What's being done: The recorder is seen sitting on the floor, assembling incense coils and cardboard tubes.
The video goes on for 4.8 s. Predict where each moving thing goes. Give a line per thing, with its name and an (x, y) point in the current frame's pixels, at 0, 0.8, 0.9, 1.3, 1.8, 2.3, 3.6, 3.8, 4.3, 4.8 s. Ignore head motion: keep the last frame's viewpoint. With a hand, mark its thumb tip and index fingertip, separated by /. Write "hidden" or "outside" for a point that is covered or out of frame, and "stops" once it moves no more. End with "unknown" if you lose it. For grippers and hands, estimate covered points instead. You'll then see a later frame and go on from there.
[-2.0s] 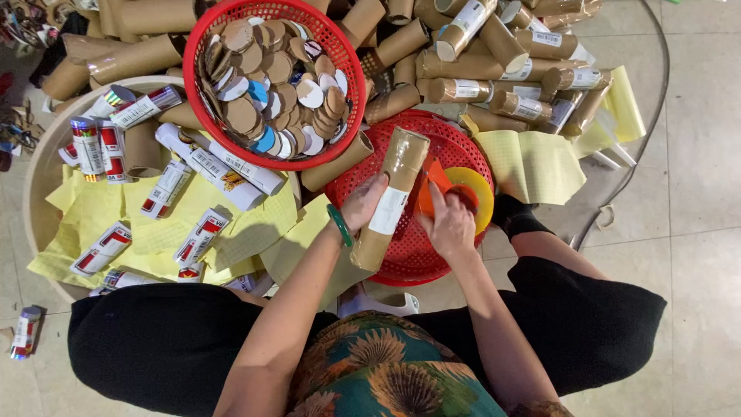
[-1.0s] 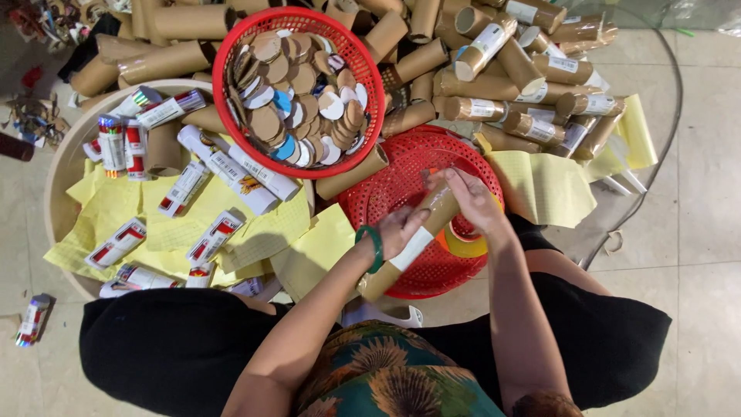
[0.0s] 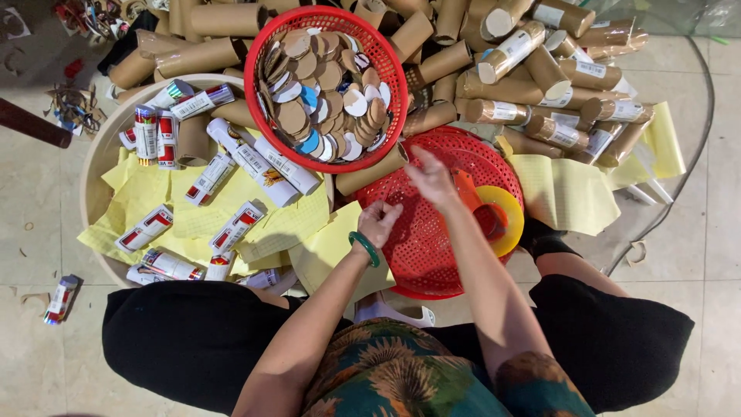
plain cardboard tube: (372, 170) (410, 187) (409, 190) (409, 189) (413, 189) stops
round cardboard cap: hidden hidden hidden hidden hidden hidden (411, 154) (418, 172) (422, 185) (424, 184)
left hand: (400, 207)/(393, 217) (354, 179)/(361, 189) (354, 178)/(362, 190) (350, 174)/(358, 184) (362, 148)/(356, 138) (362, 126)/(360, 89) (393, 148)/(407, 156) (405, 158)/(411, 158) (411, 178)/(415, 167) (426, 209)/(415, 163)
right hand: (405, 167)/(414, 145) (414, 203)/(415, 194) (412, 211)/(413, 197) (413, 214)/(413, 193) (417, 211)/(424, 187) (465, 213)/(485, 184) (442, 240)/(484, 195) stops

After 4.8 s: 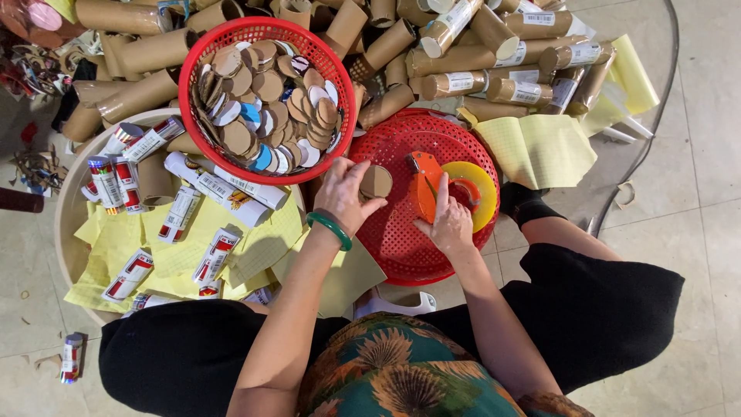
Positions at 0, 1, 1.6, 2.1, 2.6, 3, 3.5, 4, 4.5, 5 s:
orange tape dispenser with yellow roll: (453, 191) (452, 193) (454, 233) (437, 242) (483, 244) (434, 219) (440, 217) (455, 206) (447, 203) (424, 186)
plain cardboard tube: (373, 188) (374, 189) (371, 187) (371, 187) (371, 187) (371, 187) (378, 185) (369, 175) (361, 177) (352, 172)
round cardboard cap: (375, 182) (375, 183) (373, 180) (373, 180) (373, 180) (373, 180) (379, 179) (372, 170) (363, 170) (345, 164)
left hand: (384, 206)/(365, 161) (381, 205)/(366, 161) (367, 175)/(354, 154) (377, 186)/(386, 191) (331, 136)/(332, 137) (352, 167)/(349, 167) (399, 186)/(370, 158) (376, 191)/(376, 147) (367, 200)/(361, 135) (355, 169)/(350, 125)
right hand: (415, 225)/(449, 174) (417, 224)/(447, 174) (471, 279)/(469, 211) (458, 287)/(448, 219) (504, 271)/(494, 223) (437, 239)/(442, 196) (439, 237)/(445, 191) (447, 234)/(463, 182) (462, 239)/(450, 225) (447, 220)/(440, 161)

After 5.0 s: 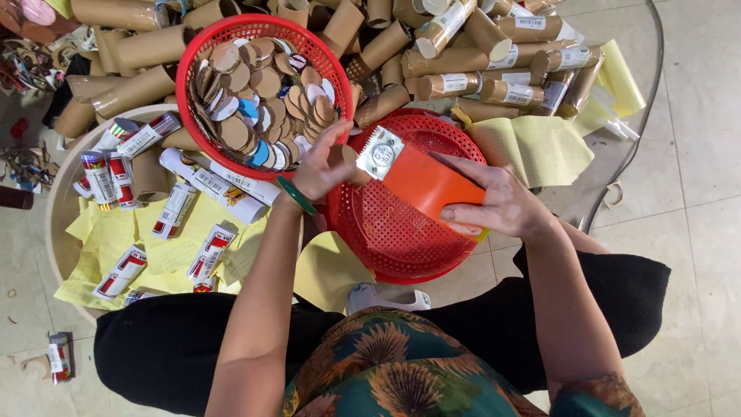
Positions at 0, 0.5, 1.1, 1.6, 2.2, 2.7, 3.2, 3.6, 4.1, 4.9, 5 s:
orange tape dispenser with yellow roll: (424, 182) (443, 183) (441, 190) (443, 196) (419, 205) (417, 195) (418, 192) (414, 190) (447, 192) (431, 197) (432, 199)
plain cardboard tube: (351, 169) (360, 188) (368, 191) (359, 189) (353, 188) (356, 194) (356, 194) (356, 194) (356, 194) (362, 188) (361, 184)
round cardboard cap: (345, 161) (363, 185) (371, 188) (362, 182) (351, 179) hidden hidden hidden (359, 178) stops
left hand: (354, 167)/(349, 123) (368, 206)/(374, 169) (380, 216)/(381, 172) (363, 172)/(367, 150) (338, 147)/(358, 146) (354, 153)/(361, 154) (355, 148)/(367, 152) (354, 151)/(361, 153) (337, 154)/(340, 150) (347, 169)/(338, 153) (379, 173)/(365, 165)
right hand: (446, 215)/(439, 157) (459, 215)/(452, 162) (459, 221)/(454, 168) (461, 226)/(457, 172) (449, 237)/(432, 182) (449, 231)/(427, 164) (448, 228)/(427, 162) (445, 230)/(426, 160) (485, 215)/(452, 174) (429, 213)/(424, 177) (429, 218)/(424, 179)

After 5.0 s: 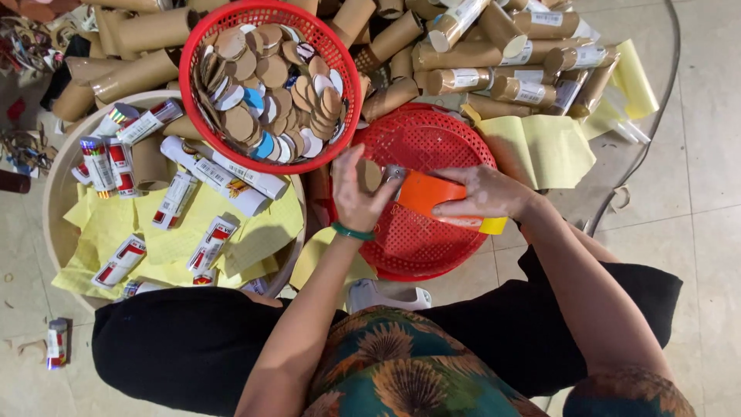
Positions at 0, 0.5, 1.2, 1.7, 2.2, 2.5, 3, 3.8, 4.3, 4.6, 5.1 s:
orange tape dispenser with yellow roll: (440, 198) (473, 177) (464, 189) stops
plain cardboard tube: (368, 181) (364, 183) (394, 226) (393, 195) (390, 201) (380, 213) (344, 247) stops
round cardboard cap: (369, 175) (363, 178) (397, 169) (412, 144) hidden hidden hidden hidden hidden hidden hidden
large folded yellow sheet: (329, 266) (329, 266) (329, 266) (329, 266) (329, 266) (316, 282) (312, 247) (340, 183) (146, 122) (89, 123) (89, 123)
left hand: (386, 169)/(372, 161) (386, 177)/(358, 159) (393, 235)/(410, 227) (404, 210)/(389, 184) (335, 232)/(333, 213) (324, 230)/(327, 222) (319, 182)/(316, 178) (301, 184)/(297, 192) (138, 192)/(137, 185) (166, 181)/(174, 178) (308, 248)/(292, 206)
right hand: (436, 218)/(431, 177) (432, 213)/(448, 159) (400, 176)/(390, 137) (404, 143)/(414, 131) (390, 156)/(414, 128) (389, 170)/(400, 147) (362, 206)/(362, 181) (405, 176)/(400, 170) (318, 217)/(314, 203) (296, 241)/(291, 220) (312, 209)/(307, 204)

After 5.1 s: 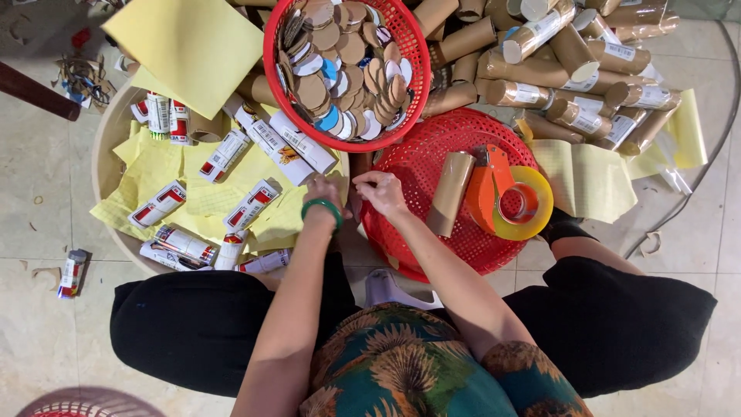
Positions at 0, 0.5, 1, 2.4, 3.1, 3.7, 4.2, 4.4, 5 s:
yellow gridded wrapping sheet: (295, 203) (303, 197) (345, 207) (443, 168) (421, 169) stops
red and white wrapped pack: (251, 205) (251, 205) (251, 205) (394, 186) (399, 198) (386, 180) stops
white barcode label: hidden hidden hidden (395, 195) (400, 206) (386, 190) (391, 190) (393, 191) (424, 122)
left hand: (350, 221)/(341, 179) (351, 194)/(332, 186) (385, 201)/(378, 195) (388, 168)/(398, 173) (409, 191)/(416, 192) (386, 174)/(399, 175) (390, 177)/(403, 175) (389, 173)/(401, 171) (389, 181)/(394, 172)
right hand: (361, 185)/(356, 179) (363, 187)/(358, 179) (381, 179)/(378, 176) (458, 179)/(465, 162) (415, 187)/(422, 180) (432, 154)/(436, 147) (400, 187)/(404, 154) (398, 189)/(405, 171) (443, 132)/(445, 130)

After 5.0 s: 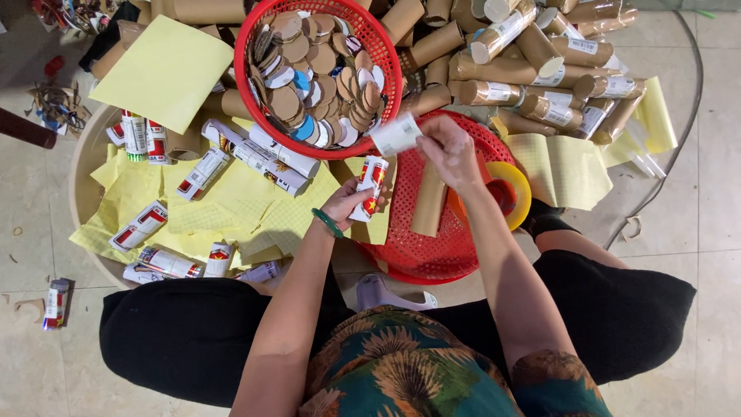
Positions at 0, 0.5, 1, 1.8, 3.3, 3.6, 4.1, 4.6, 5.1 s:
yellow gridded wrapping sheet: (370, 208) (375, 203) (424, 181) (443, 183) (384, 160) (418, 172) (420, 202) (409, 186) (408, 179)
red and white wrapped pack: (368, 189) (364, 183) (402, 184) hidden hidden hidden hidden hidden hidden
white barcode label: (395, 134) (441, 75) stops
left hand: (371, 190)/(376, 180) (361, 182)/(368, 175) (400, 191)/(399, 170) (421, 200)/(421, 188) (390, 162)/(392, 152) (429, 195)/(410, 167) (425, 210)/(418, 186) (419, 208)/(407, 179) (412, 190)/(396, 174)
right hand: (419, 139)/(421, 137) (393, 215)/(379, 202) (457, 198)/(446, 191) (449, 194)/(456, 183) (413, 209)/(417, 175) (431, 186)/(426, 183) (430, 203)/(424, 193) (441, 178)/(434, 174) (428, 180)/(430, 174)

